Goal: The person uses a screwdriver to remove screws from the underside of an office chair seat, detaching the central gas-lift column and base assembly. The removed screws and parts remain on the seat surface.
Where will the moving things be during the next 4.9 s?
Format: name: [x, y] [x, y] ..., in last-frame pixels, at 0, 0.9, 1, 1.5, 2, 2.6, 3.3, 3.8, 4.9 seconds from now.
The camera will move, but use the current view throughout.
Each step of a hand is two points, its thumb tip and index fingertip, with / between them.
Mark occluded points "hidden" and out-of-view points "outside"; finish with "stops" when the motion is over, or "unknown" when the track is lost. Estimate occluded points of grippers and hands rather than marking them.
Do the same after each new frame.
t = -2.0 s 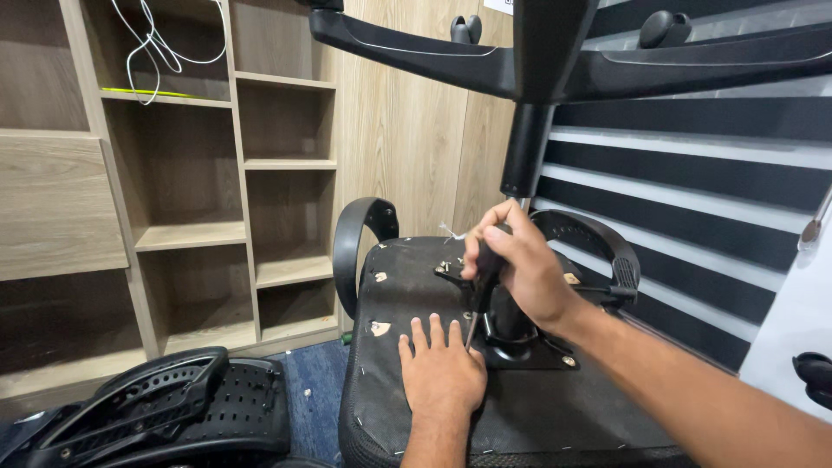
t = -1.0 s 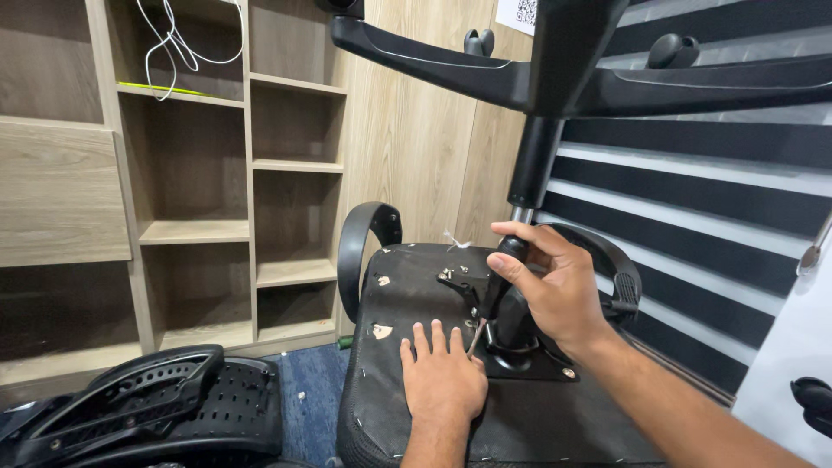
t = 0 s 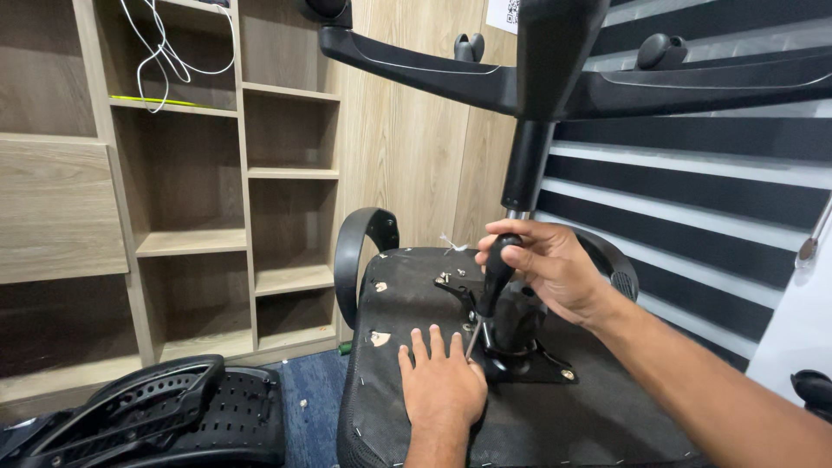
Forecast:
right hand: [503, 253]/[488, 230] [500, 234]/[488, 232] [493, 239]/[488, 235] [499, 237]/[487, 233] [500, 237]/[486, 234] [510, 229]/[496, 224] [530, 226]/[504, 226] [522, 230]/[502, 222] [501, 235]/[488, 222]

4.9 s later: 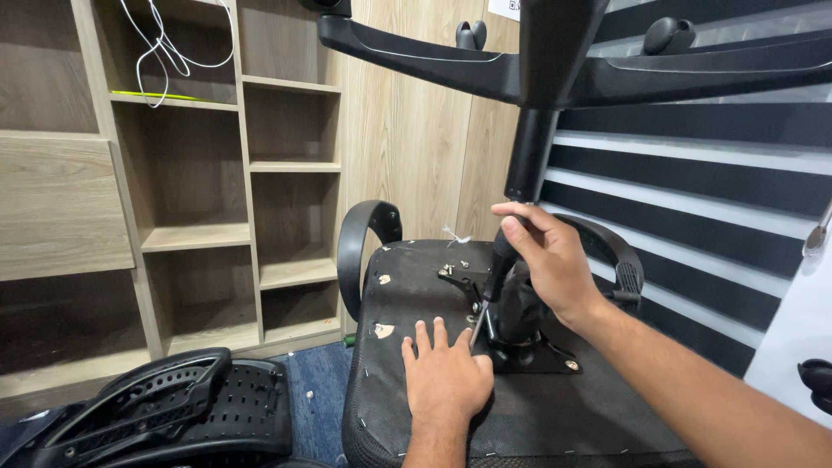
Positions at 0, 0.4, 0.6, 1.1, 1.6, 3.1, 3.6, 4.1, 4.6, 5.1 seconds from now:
right hand: [504, 224]/[491, 212] [508, 226]/[501, 211] [527, 228]/[516, 206] [521, 231]/[514, 205] [510, 234]/[507, 205] [490, 240]/[490, 205] [489, 243]/[492, 209] [487, 246]/[491, 207] stops

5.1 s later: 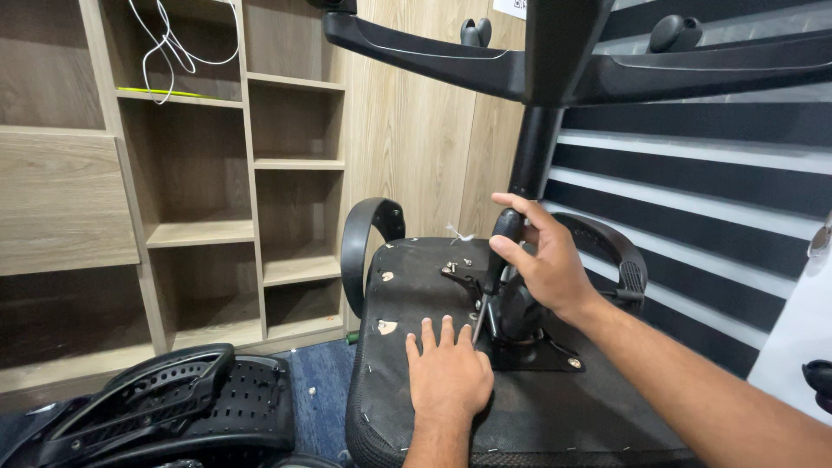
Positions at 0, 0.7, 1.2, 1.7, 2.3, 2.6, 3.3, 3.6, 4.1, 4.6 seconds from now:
right hand: [492, 244]/[492, 201] [490, 252]/[485, 210] [493, 259]/[483, 212] [499, 255]/[488, 201] [488, 257]/[483, 206] [494, 260]/[482, 217] [491, 253]/[475, 207] [483, 256]/[474, 217] [480, 260]/[479, 210] [485, 266]/[478, 220]

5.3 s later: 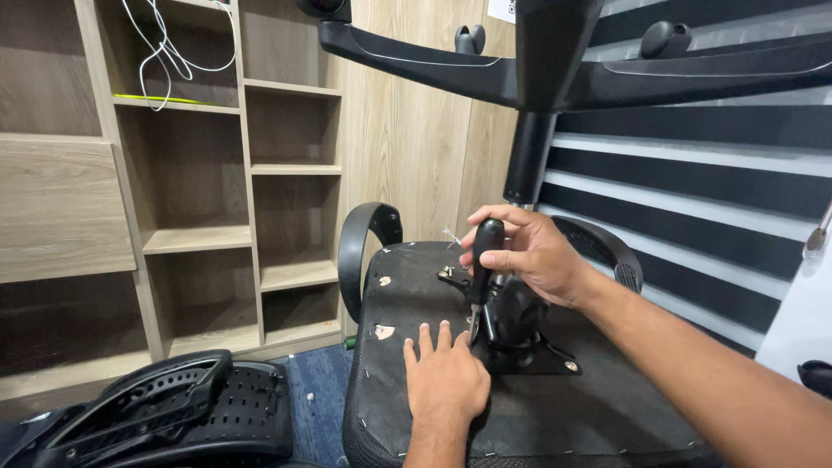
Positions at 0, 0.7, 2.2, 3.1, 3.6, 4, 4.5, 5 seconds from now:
right hand: [481, 258]/[468, 222] [472, 261]/[464, 211] [494, 262]/[493, 217] [494, 257]/[484, 224] [501, 248]/[482, 218] [485, 252]/[478, 227] [484, 243]/[466, 214] [486, 252]/[477, 225]

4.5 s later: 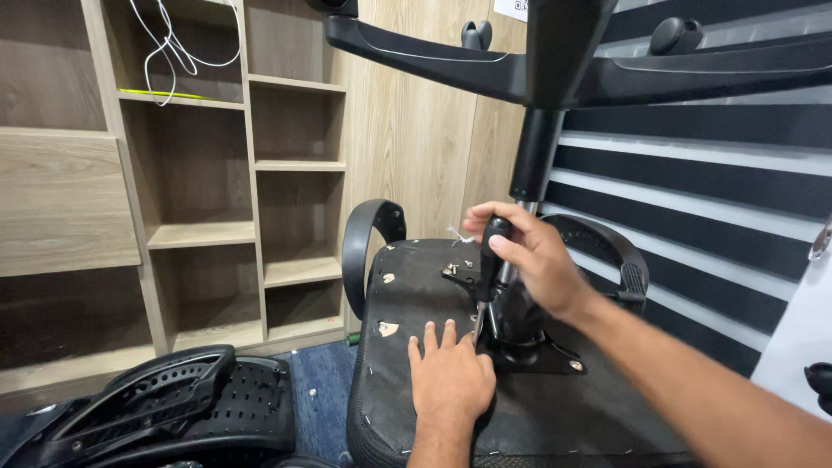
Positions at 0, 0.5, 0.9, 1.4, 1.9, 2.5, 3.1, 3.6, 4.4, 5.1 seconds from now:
right hand: [491, 240]/[473, 210] [493, 249]/[484, 222] [482, 247]/[478, 212] [494, 245]/[486, 229] [478, 236]/[479, 226] [500, 238]/[492, 237] [492, 187]/[498, 222] [488, 205]/[474, 207] [488, 216]/[488, 217] [481, 215]/[470, 218]

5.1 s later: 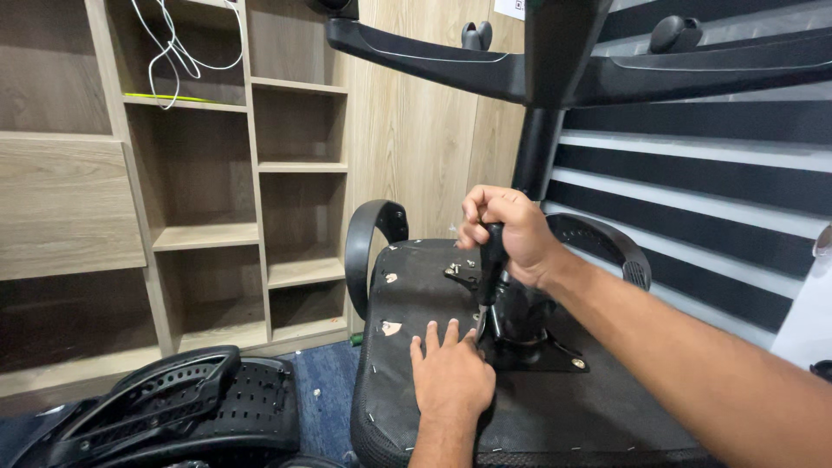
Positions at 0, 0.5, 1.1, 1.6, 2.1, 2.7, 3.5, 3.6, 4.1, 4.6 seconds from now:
right hand: [483, 213]/[472, 217] [492, 214]/[494, 219] [465, 214]/[453, 223] [496, 218]/[500, 223] [503, 211]/[496, 213] [490, 213]/[490, 216] [489, 208]/[471, 216] [494, 214]/[476, 217] [496, 211]/[492, 209] [508, 197]/[501, 207]

